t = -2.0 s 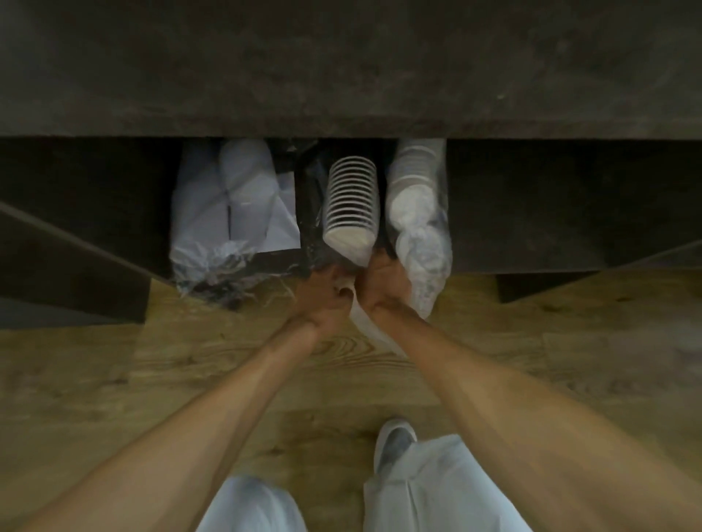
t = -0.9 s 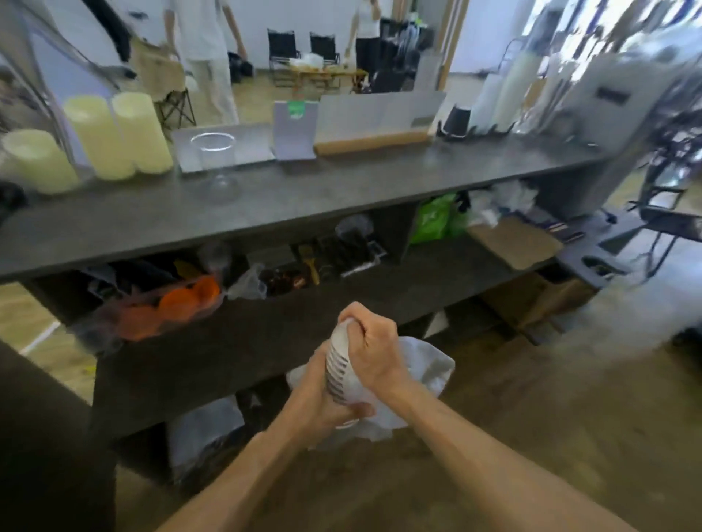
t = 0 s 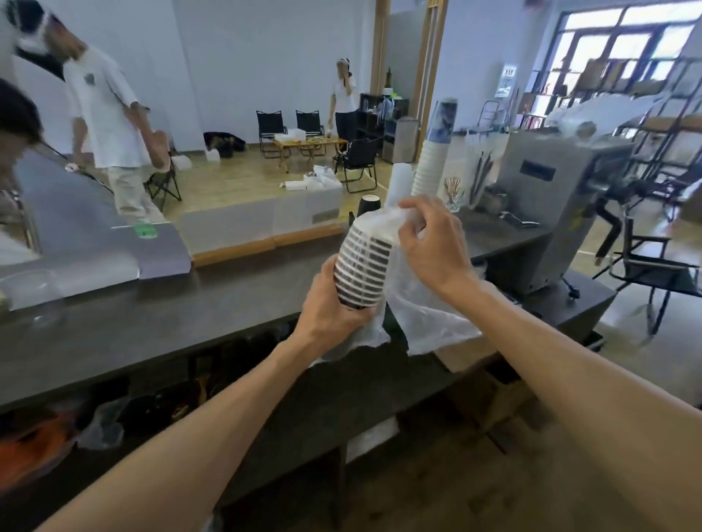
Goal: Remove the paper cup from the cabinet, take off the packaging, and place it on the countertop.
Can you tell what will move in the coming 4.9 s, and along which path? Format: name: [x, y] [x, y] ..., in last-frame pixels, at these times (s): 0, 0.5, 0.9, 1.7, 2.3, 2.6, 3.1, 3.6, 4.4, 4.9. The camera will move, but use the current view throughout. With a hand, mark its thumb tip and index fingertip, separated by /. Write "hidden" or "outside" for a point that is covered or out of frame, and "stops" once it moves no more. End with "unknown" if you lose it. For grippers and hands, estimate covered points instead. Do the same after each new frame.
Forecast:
stack of black paper cups: [364, 263] [370, 227] [376, 205] [377, 216] [382, 214] [385, 211] [388, 209] [386, 210] stops
thin white plastic wrapper: [408, 280] [420, 213] [409, 195] [402, 200] [396, 196] [394, 192] [393, 188] [389, 176] [397, 178] [407, 183]
left hand: [384, 310]/[349, 256] [369, 250]/[353, 211] [396, 219]/[367, 199] [395, 247]/[372, 220] [399, 239]/[373, 209] [401, 216]/[374, 186] [401, 215]/[373, 184] [399, 233]/[375, 216] [397, 206]/[378, 203] [409, 206]/[379, 179]
right hand: [406, 220]/[401, 205] [435, 208]/[431, 192] [378, 200]/[379, 193] [378, 235]/[381, 215] [383, 232]/[383, 216] [379, 205]/[383, 194] [382, 199]/[384, 187] [377, 181]/[385, 170] [392, 221]/[383, 209] [381, 243]/[380, 227]

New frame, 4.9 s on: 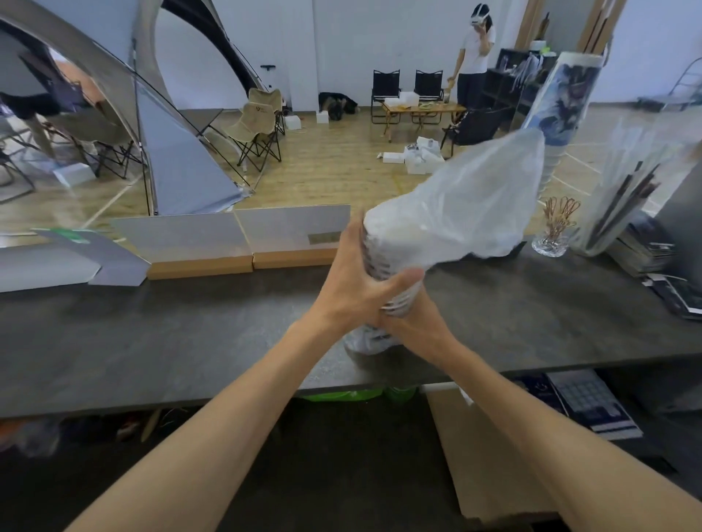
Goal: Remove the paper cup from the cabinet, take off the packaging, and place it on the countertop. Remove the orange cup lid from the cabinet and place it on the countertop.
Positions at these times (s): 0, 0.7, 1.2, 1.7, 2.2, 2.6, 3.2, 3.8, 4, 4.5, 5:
stack of black paper cups: [388, 274] [388, 270] [390, 269] [391, 269] [391, 278] [389, 273] [381, 230] [387, 240] stops
thin white plastic wrapper: [433, 225] [403, 248] [395, 256] [386, 304] [379, 334] [377, 338] [253, 301] [167, 296] [154, 305] [143, 322] [143, 322]
left hand: [416, 275]/[374, 213] [404, 282]/[360, 205] [396, 292]/[376, 247] [409, 295]/[378, 229] [380, 345]/[373, 312] [369, 346]/[362, 318] [239, 344]/[240, 300] [182, 330]/[140, 307] [172, 342]/[104, 298] outside outside
right hand: [366, 317]/[377, 286] [375, 310]/[380, 290] [370, 283]/[390, 245] [368, 278]/[392, 243] [375, 306]/[409, 249] [363, 293]/[404, 246] [346, 236]/[392, 212] [352, 297]/[369, 300] [251, 347]/[255, 346] outside outside

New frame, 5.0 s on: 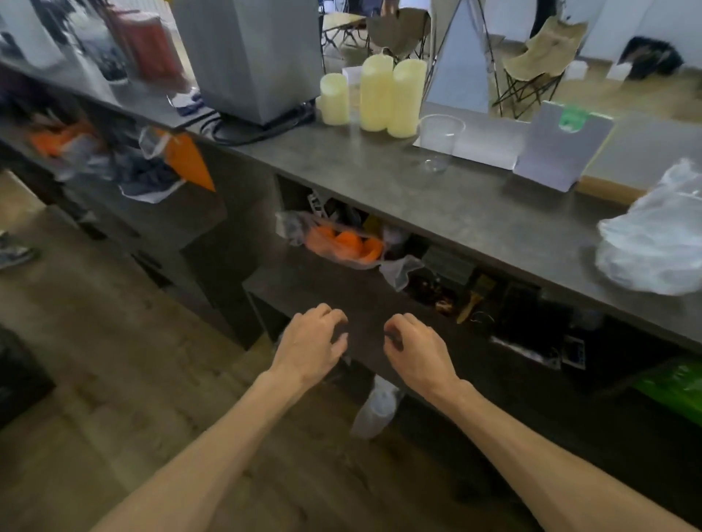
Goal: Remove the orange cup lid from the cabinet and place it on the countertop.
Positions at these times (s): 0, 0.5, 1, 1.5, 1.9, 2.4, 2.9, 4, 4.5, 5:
bag of orange lids: [342, 243] [342, 243] [343, 247] [331, 279] [329, 290] [355, 301] [623, 400] outside outside outside
left hand: [349, 332]/[347, 321] [298, 260]/[308, 242] [320, 245]/[326, 236] [290, 275]/[299, 272] [297, 269]/[290, 253] [321, 242]/[329, 247] [616, 289]/[616, 314] outside outside outside
right hand: [384, 340]/[382, 330] [360, 280]/[367, 249] [364, 270]/[374, 258] [372, 305]/[371, 313] [371, 299]/[371, 313] [403, 348]/[402, 348] outside outside outside outside

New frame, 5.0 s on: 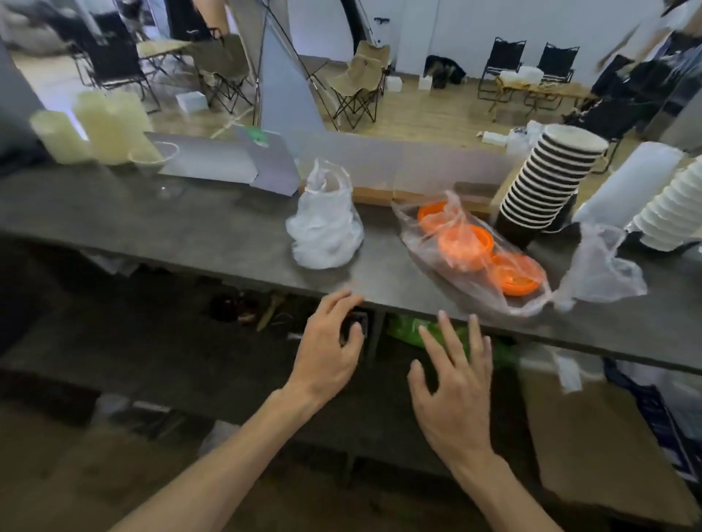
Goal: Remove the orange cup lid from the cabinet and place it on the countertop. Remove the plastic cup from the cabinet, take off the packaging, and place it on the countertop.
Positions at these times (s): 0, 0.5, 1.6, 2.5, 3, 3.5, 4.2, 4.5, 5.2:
sleeve of white lids: [219, 437] [219, 437] [194, 463] outside outside outside outside outside outside
left hand: [359, 325]/[362, 295] [90, 496]/[106, 461] [171, 505]/[189, 487] outside/[176, 484] [501, 457]/[485, 461] outside outside outside [645, 268]/[651, 252]
right hand: [417, 362]/[423, 328] [150, 493]/[167, 454] [198, 485]/[198, 507] outside unknown

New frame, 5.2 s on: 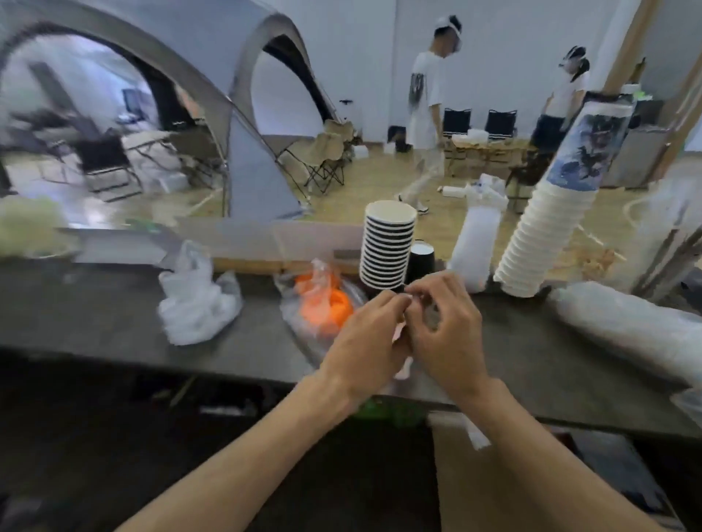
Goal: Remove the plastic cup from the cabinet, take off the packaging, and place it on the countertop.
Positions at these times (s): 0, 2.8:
left hand: [413, 327]/[420, 311] outside
right hand: [415, 296]/[411, 292] outside

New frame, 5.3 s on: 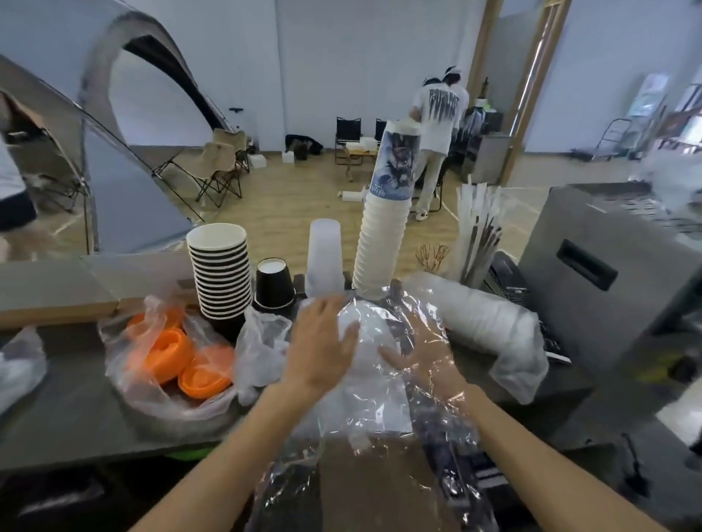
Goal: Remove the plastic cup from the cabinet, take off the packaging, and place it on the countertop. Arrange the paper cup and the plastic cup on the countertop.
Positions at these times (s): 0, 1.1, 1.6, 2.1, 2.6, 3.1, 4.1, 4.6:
clear plastic bag with white label: [367, 400] [333, 400] [343, 395] [301, 388] [114, 372] [47, 355] [27, 374] [27, 374]
tall stack of frosted plastic cups: [351, 362] [349, 371] [354, 359] [319, 333] [261, 330] [242, 329] [298, 321] [318, 134]
left hand: [357, 318]/[347, 291] [263, 342]/[260, 318] [289, 323]/[277, 305] [242, 304]/[245, 271] outside outside [308, 345]/[286, 316] [321, 173]/[303, 157]
right hand: [378, 358]/[400, 315] [398, 349]/[408, 312] [377, 387]/[386, 376] [351, 377]/[369, 350] [279, 381]/[289, 307] [261, 379]/[275, 314] unknown

